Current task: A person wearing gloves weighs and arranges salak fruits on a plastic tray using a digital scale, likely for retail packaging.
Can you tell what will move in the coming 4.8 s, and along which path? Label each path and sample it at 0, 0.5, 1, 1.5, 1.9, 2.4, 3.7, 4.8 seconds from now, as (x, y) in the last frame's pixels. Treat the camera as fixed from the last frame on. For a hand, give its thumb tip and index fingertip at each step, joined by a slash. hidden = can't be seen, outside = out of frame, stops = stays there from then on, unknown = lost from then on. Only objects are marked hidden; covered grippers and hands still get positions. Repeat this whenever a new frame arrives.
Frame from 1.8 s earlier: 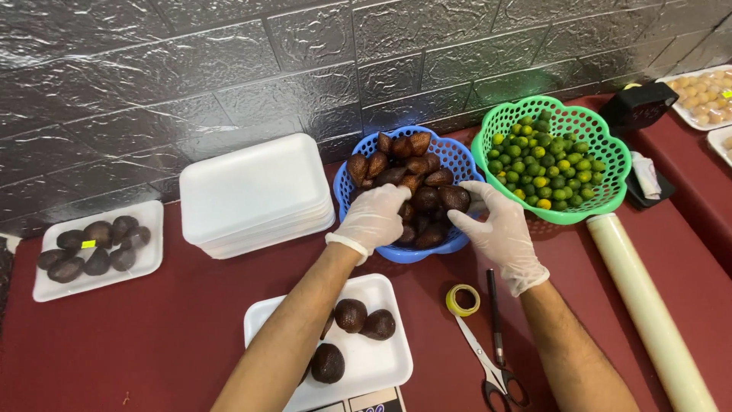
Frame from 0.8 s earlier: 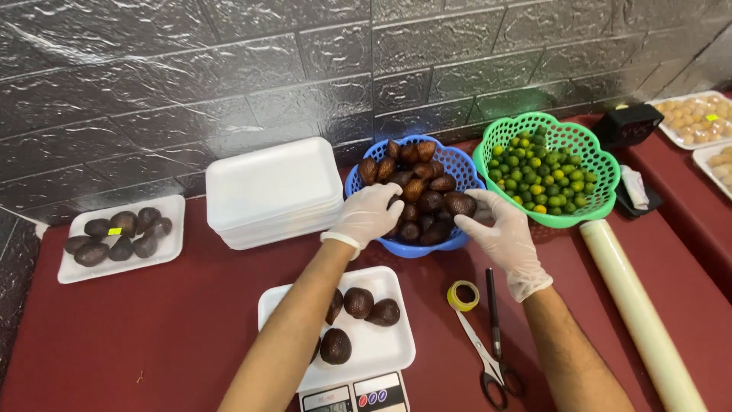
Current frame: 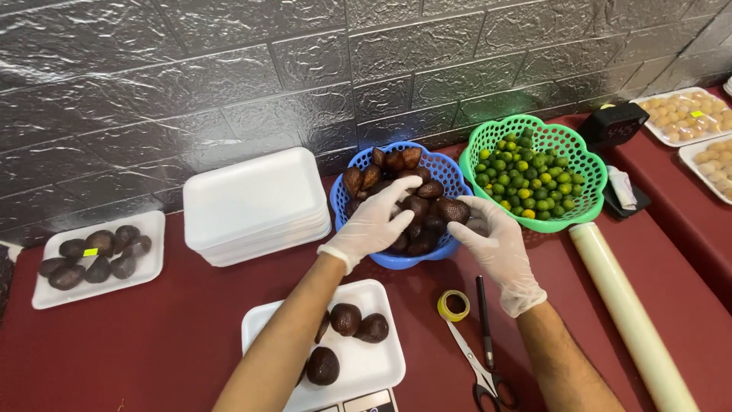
dark brown salak fruit: (453, 211) (416, 268) (394, 320) (396, 326) (397, 329) (389, 333) (368, 338) (356, 345)
dark brown salak fruit: (414, 207) (368, 268) (364, 347) (361, 355) (355, 358) stops
dark brown salak fruit: (372, 328) (372, 328) (372, 328) (372, 328) (372, 328) (372, 328) (311, 324) (312, 336)
left hand: (414, 213)/(426, 181) (369, 298)/(378, 254) (373, 365)/(349, 346) (386, 375)/(345, 344) (356, 352)/(329, 326) (324, 350)/(313, 329) (318, 342)/(308, 293) (317, 358)/(306, 311)
right hand: (444, 227)/(457, 197) (420, 293)/(422, 248) (406, 331)/(398, 292) (408, 338)/(400, 296) (409, 344)/(410, 294) (410, 341)/(403, 298) (388, 349)/(374, 313) (401, 325)/(393, 297)

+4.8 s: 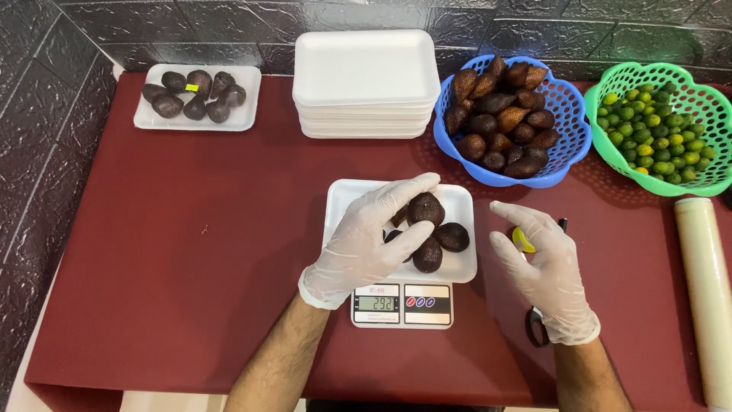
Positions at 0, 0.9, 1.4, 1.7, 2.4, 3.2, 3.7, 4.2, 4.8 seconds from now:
dark brown salak fruit: (452, 237) (452, 237) (456, 237) (482, 230) (456, 236) stops
dark brown salak fruit: (426, 209) (425, 211) (424, 209) (455, 214) (443, 213) hidden hidden hidden hidden
left hand: (428, 229)/(432, 181) (429, 228)/(436, 184) (418, 210)/(435, 181) (462, 235)/(478, 191) (446, 237)/(450, 192) (470, 122)/(479, 97) (458, 130)/(463, 106) (481, 119)/(479, 113) (476, 111)/(475, 103)
right hand: (492, 235)/(494, 207) (460, 252)/(463, 216) (456, 257)/(455, 217) (480, 250)/(485, 210) (454, 257)/(459, 219) (546, 132)/(546, 114) (535, 132)/(544, 112) (541, 129)/(540, 107) (524, 118)/(525, 89)

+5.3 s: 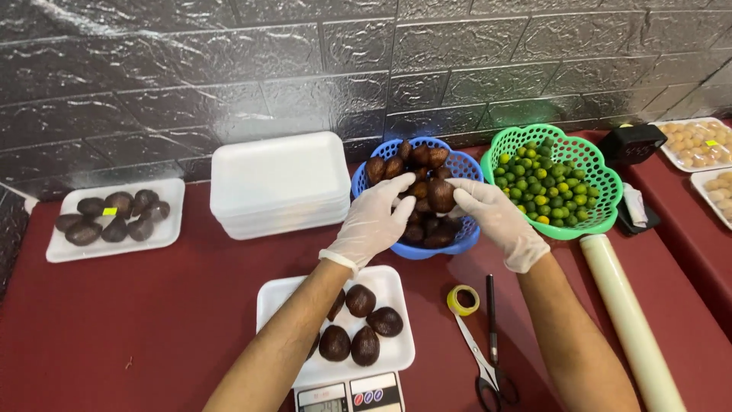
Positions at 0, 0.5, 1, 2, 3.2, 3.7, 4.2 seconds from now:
dark brown salak fruit: (385, 322) (385, 322) (385, 322) (312, 333) (318, 333) hidden hidden
dark brown salak fruit: (441, 195) (409, 288) (419, 329) (383, 322) (377, 326) stops
left hand: (410, 196)/(414, 176) (414, 288)/(410, 269) (389, 327)/(391, 298) (322, 352)/(311, 306) (330, 349)/(320, 304) (359, 309)/(342, 246) (298, 321)/(295, 295)
right hand: (449, 191)/(438, 180) (401, 312)/(402, 266) (416, 347)/(419, 307) (390, 341)/(385, 299) (402, 325)/(399, 290) (403, 258)/(405, 229) (414, 242)/(414, 218)

